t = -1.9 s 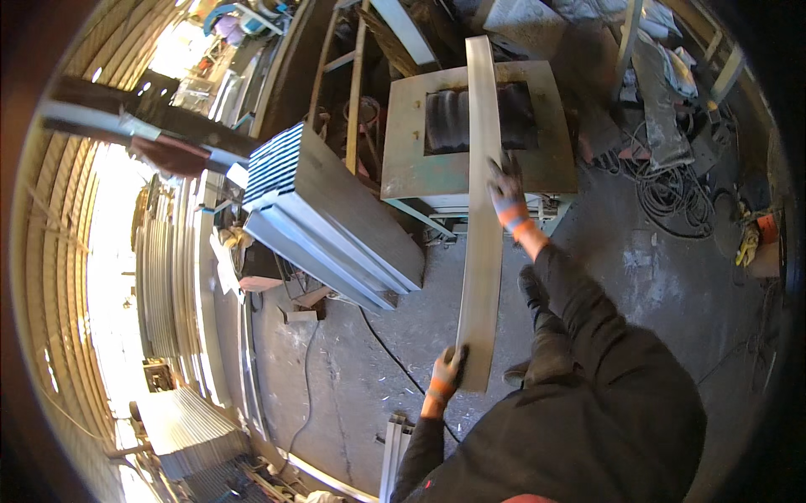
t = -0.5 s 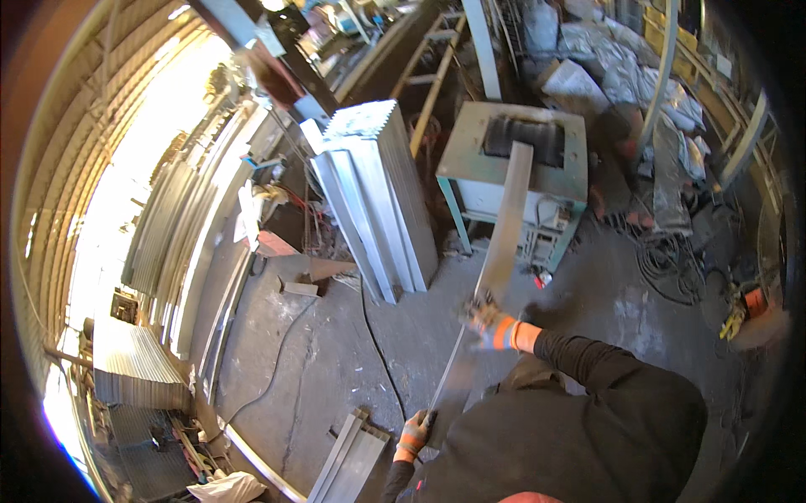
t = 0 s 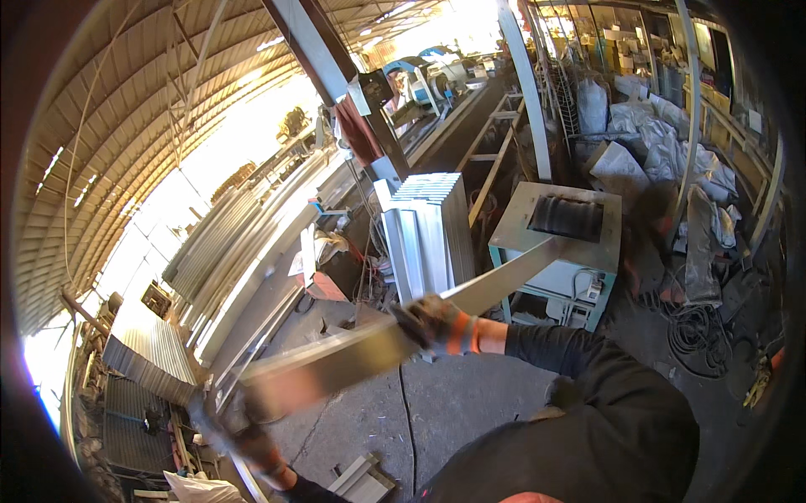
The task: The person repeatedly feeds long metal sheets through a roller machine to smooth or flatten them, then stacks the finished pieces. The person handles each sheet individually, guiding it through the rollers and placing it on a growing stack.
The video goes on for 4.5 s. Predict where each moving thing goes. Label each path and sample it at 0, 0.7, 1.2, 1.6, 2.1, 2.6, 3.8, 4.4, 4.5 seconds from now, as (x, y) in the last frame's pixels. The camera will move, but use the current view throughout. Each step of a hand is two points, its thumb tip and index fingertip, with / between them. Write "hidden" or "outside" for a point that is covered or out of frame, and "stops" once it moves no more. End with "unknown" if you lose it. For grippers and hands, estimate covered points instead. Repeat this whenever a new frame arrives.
pair of long aluminium profiles: (422, 321) (539, 289) (553, 308) (554, 245) (561, 234) (532, 302) (557, 258) (531, 315) (540, 298)
left hand: (327, 404)/(319, 389) (457, 456)/(448, 434) (447, 455)/(433, 442) (512, 338)/(499, 326) (537, 303)/(524, 294) (463, 428)/(453, 414) (526, 332)/(517, 339) (469, 434)/(457, 428) (478, 421)/(463, 412)
right hand: (417, 341)/(399, 314) (542, 261)/(540, 257) (566, 269)/(560, 272) (559, 215)/(566, 205) (564, 203)/(567, 203) (535, 271)/(537, 264) (552, 236)/(555, 225) (518, 312)/(522, 296) (532, 293)/(532, 273)

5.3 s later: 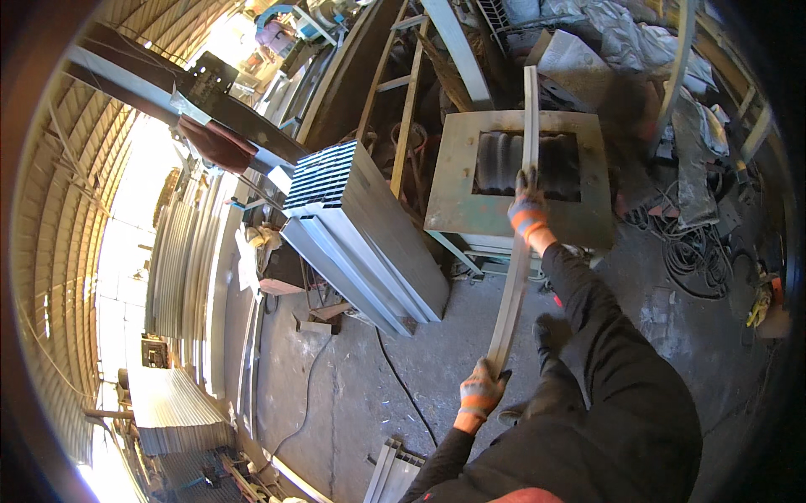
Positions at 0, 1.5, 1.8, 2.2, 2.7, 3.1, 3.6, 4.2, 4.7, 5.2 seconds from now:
pair of long aluminium profiles: (523, 233) (528, 219) (508, 323) (485, 380) (481, 403) (477, 418) (480, 428) (462, 409) (458, 418) (456, 426)
left hand: (509, 371)/(488, 364) (511, 308)/(501, 318) (476, 412)/(469, 409) (451, 483)/(443, 477) (438, 495)/(434, 485) (429, 483)/(434, 479) outside (423, 502)/(436, 499) (430, 501)/(446, 498) outside/(445, 501)
right hand: (518, 196)/(520, 169) (517, 170)/(525, 153) (505, 259)/(514, 236) (472, 374)/(491, 345) (462, 421)/(503, 389) (504, 430)/(491, 425) (512, 402)/(482, 404) (487, 382)/(472, 383) (459, 397)/(479, 377) (467, 392)/(460, 386)

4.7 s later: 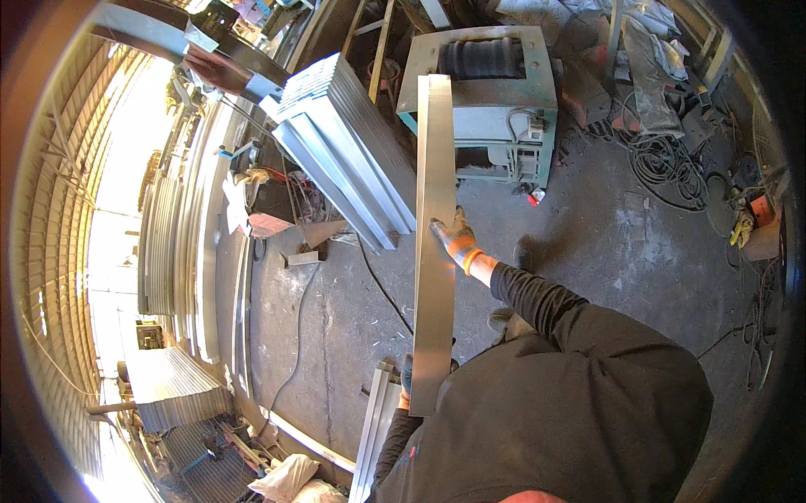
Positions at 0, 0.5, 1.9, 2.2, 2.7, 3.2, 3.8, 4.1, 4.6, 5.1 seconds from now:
pair of long aluminium profiles: (436, 245) (435, 252) (486, 72) (482, 68) (470, 143) (463, 184) (479, 91) (477, 71) (468, 131) (446, 203)
left hand: (419, 361)/(436, 358) (415, 363)/(435, 361) (486, 133)/(480, 143) (475, 113)/(475, 129) (452, 257)/(451, 263) (446, 320)/(428, 321) (476, 172)/(464, 174) (475, 123)/(468, 129) (451, 236)/(446, 238) (418, 336)/(412, 333)
right hand: (433, 220)/(451, 207) (440, 213)/(434, 214) (465, 52)/(474, 41) (466, 43)/(472, 33) (448, 141)/(452, 127) (442, 205)/(449, 173) (476, 77)/(476, 57) (461, 54)/(465, 43) (449, 128)/(457, 110) (420, 239)/(414, 208)

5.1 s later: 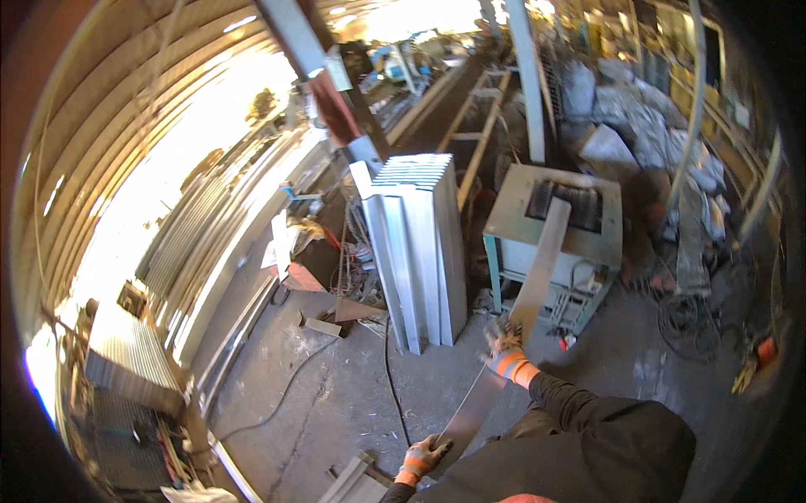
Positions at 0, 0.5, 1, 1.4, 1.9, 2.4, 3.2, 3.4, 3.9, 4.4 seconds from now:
pair of long aluminium profiles: (516, 333) (411, 348) (493, 283) (542, 286) (564, 221) (558, 248) (537, 306) (545, 285) (564, 225) (551, 266)
left hand: (450, 444)/(440, 439) (287, 462)/(260, 458) (433, 440)/(417, 434) (492, 384)/(482, 395) (545, 262)/(537, 280) (525, 317)/(516, 332) (489, 424)/(471, 421) (506, 382)/(498, 379) (546, 278)/(545, 274) (507, 355)/(506, 355)
right hand: (481, 358)/(485, 329) (398, 356)/(387, 343) (511, 218)/(507, 219) (543, 251)/(553, 239) (563, 184)/(566, 182) (552, 220)/(562, 209) (526, 295)/(550, 269) (553, 262)/(561, 248) (561, 195)/(564, 187) (546, 250)/(550, 237)

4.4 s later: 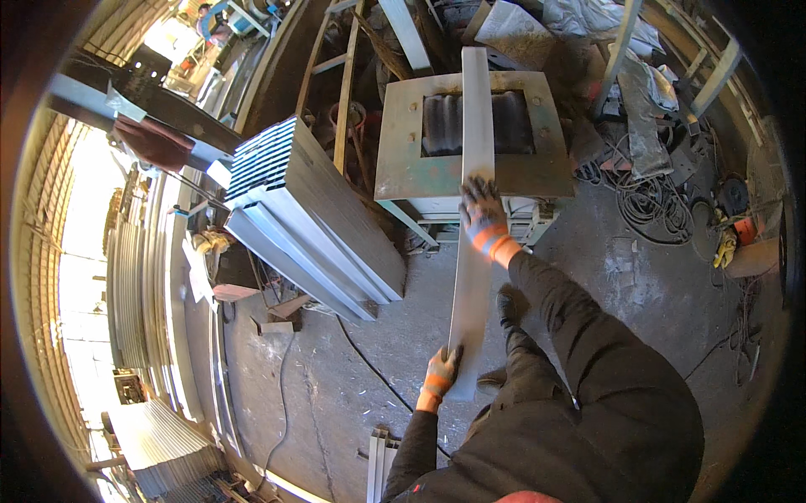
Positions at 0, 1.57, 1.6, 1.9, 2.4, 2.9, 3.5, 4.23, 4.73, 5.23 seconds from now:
pair of long aluminium profiles: (476, 226) (232, 340) (231, 338) (236, 313) (291, 286) (287, 270) (317, 252) (325, 255) (321, 257) (304, 252)
pair of long aluminium profiles: (297, 264) (297, 264) (297, 264) (297, 264) (297, 264) (297, 264) (297, 264) (282, 250) (297, 255) (288, 258)
left hand: (456, 352)/(455, 347) (258, 351)/(237, 337) (260, 349)/(240, 334) (289, 322)/(273, 315) (293, 319)/(273, 303) (247, 280)/(235, 274) (283, 248)/(276, 237) (238, 225)/(226, 215) (260, 223)/(249, 208) (245, 225)/(238, 218)
right hand: (463, 208)/(463, 187) (319, 381)/(307, 336) (316, 370)/(306, 325) (270, 346)/(251, 299) (294, 295)/(290, 278) (286, 283)/(290, 265) (313, 261)/(317, 248) (324, 264)/(337, 250) (317, 268)/(330, 252) (301, 261)/(315, 243)

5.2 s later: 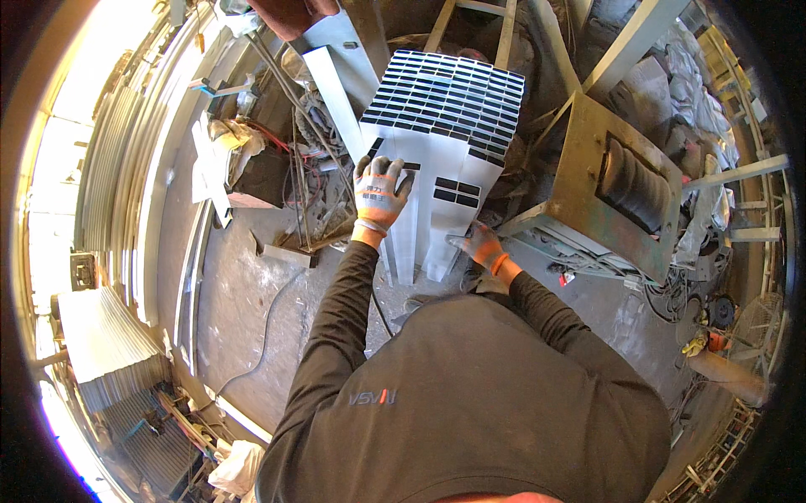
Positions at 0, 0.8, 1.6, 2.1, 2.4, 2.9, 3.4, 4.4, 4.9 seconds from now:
pair of long aluminium profiles: (447, 229) (447, 212) (372, 213) (374, 205) (380, 196) (383, 192) (382, 195) (380, 175) (380, 175)
pair of long aluminium profiles: (394, 214) (374, 233) (350, 310) (344, 307) (348, 299) (355, 287) (355, 285) (382, 276) (402, 254)
left hand: (410, 177)/(402, 161) (370, 216)/(360, 206) (343, 329)/(328, 324) (337, 327)/(323, 322) (341, 320)/(328, 315) (351, 310)/(337, 302) (354, 306)/(340, 299) (348, 332)/(317, 318) (411, 320)/(373, 291)
right hand: (446, 242)/(459, 222) (444, 221)/(456, 209) (375, 211)/(385, 200) (378, 204)/(388, 191) (384, 196)/(402, 185) (387, 186)/(406, 185) (387, 183)/(403, 183) (383, 291)/(367, 264) (416, 264)/(411, 236)

